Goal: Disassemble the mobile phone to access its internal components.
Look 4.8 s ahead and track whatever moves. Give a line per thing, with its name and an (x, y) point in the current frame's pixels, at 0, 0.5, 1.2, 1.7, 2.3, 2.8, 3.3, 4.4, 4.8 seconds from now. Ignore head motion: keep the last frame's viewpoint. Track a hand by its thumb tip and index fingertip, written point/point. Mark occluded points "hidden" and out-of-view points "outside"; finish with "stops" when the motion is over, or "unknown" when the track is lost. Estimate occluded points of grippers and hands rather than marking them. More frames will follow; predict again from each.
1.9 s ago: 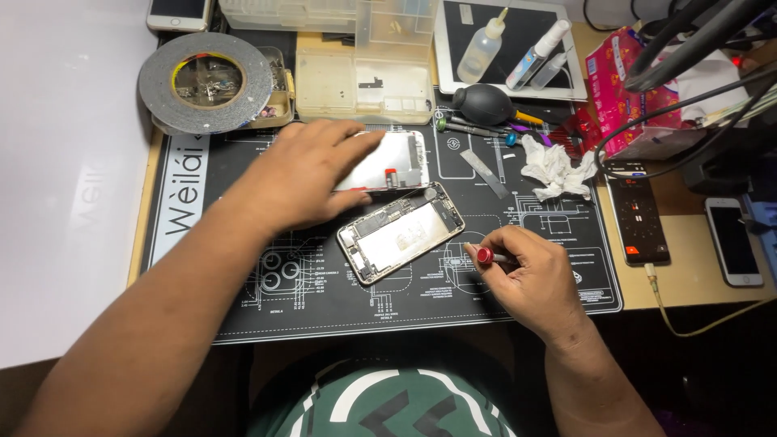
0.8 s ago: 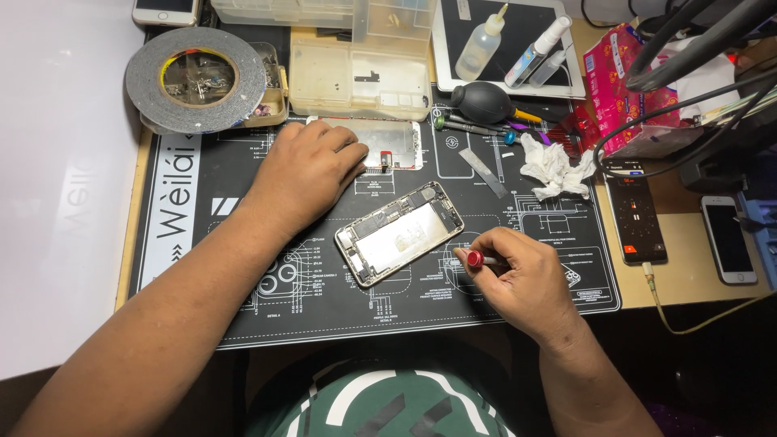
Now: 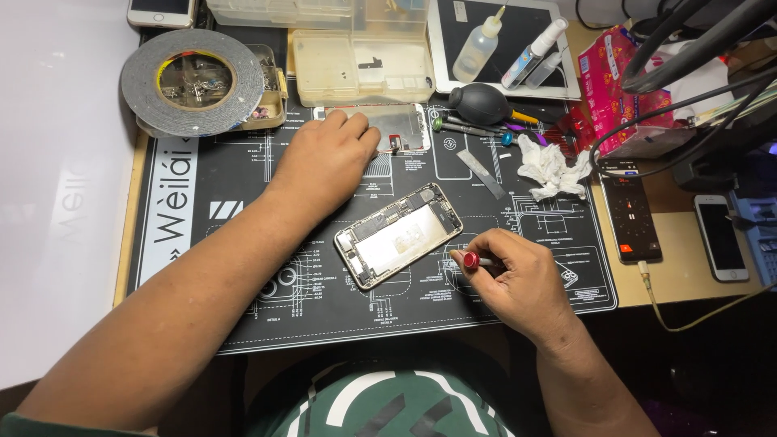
opened phone body: (398, 235) (398, 235) (398, 235) (386, 237) (395, 230) (416, 219) (410, 221) (410, 214) (417, 217)
red-capped precision screwdriver: (474, 261) (470, 262) (471, 263) (451, 215) (448, 168) (438, 180) (441, 175) (456, 166) (453, 172)
left hand: (374, 141)/(367, 139) (349, 139)/(344, 129) (364, 152)/(355, 143) (363, 282)/(351, 200) (396, 244)/(374, 189) (390, 210)/(383, 178) (392, 212)/(380, 184) (384, 270)/(357, 189) (370, 263)/(374, 189)
right hand: (460, 254)/(465, 259) (456, 254)/(462, 260) (458, 254)/(464, 261) (443, 218)/(447, 210) (427, 174)/(425, 170) (431, 186)/(424, 175) (438, 184)/(426, 174) (442, 171)/(436, 160) (442, 180)/(434, 163)

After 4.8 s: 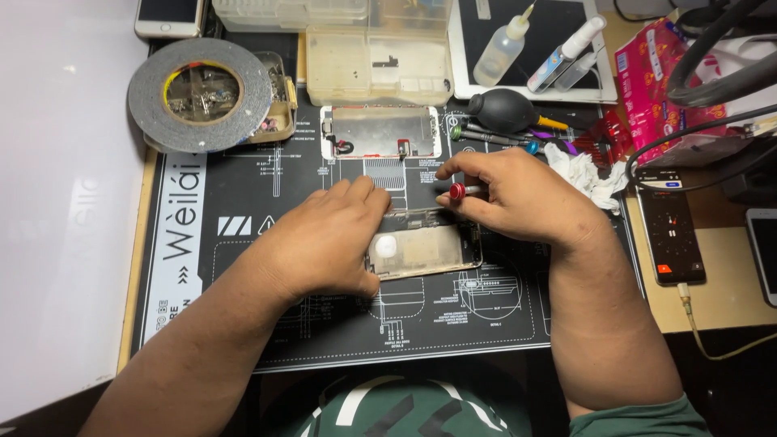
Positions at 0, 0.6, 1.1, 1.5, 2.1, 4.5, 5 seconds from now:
opened phone body: (419, 244) (410, 228) (406, 226) (410, 229) (411, 228) (425, 211) (428, 215)
red-capped precision screwdriver: (460, 192) (467, 190) (457, 185) (454, 176) (454, 181) hidden hidden
left hand: (372, 285)/(379, 207) (353, 261)/(368, 193) (372, 210)/(381, 189) (378, 217)/(379, 194) (378, 215)/(383, 192) (395, 199)/(396, 180) (396, 198)/(398, 182)
right hand: (449, 201)/(441, 182) (458, 209)/(467, 212) (452, 197)/(457, 197) (453, 184)/(450, 173) (453, 188)/(446, 174) unknown

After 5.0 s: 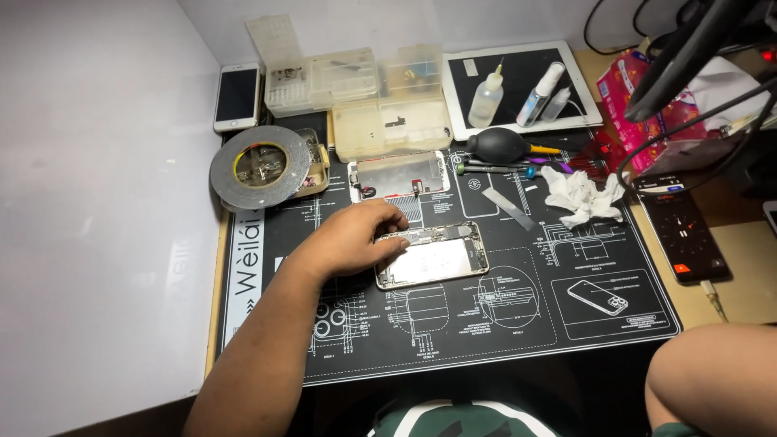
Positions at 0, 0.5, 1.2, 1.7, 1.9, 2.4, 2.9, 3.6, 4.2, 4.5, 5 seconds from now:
opened phone body: (431, 256) (431, 251) (435, 244) (410, 249) (397, 253) stops
red-capped precision screwdriver: hidden (586, 280) (469, 199) (471, 187) (485, 173) (466, 198) (451, 210) (449, 212) (441, 218) stops
left hand: (400, 244)/(402, 229) (410, 286)/(407, 226) (409, 284)/(407, 226) (383, 243)/(391, 228) (367, 250)/(374, 235) (383, 251)/(389, 235) (384, 245)/(390, 231) stops

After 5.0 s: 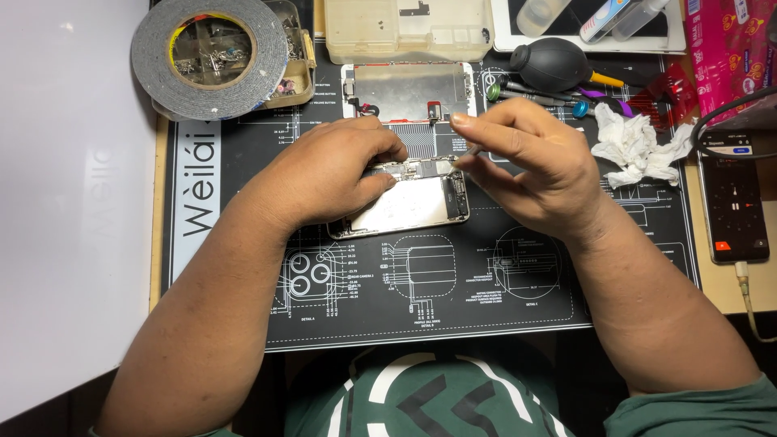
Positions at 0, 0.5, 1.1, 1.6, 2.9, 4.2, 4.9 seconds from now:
opened phone body: (399, 197) (400, 197) (400, 197) (394, 207) (394, 223) (391, 224) (398, 211)
red-capped precision screwdriver: (471, 152) (469, 147) (462, 148) (499, 110) (508, 5) (523, 128) (493, 150)
left hand: (390, 180)/(399, 160) (389, 181)/(400, 159) (390, 179)/(400, 160) (387, 184)/(400, 172) (407, 193)/(400, 170) (385, 209)/(391, 178) (389, 197)/(391, 174)
right hand: (461, 161)/(460, 119) (473, 158)/(468, 100) (461, 169)/(463, 103) (491, 133)/(502, 90) (477, 63)/outside (513, 150)/(558, 67) (485, 170)/(524, 103)

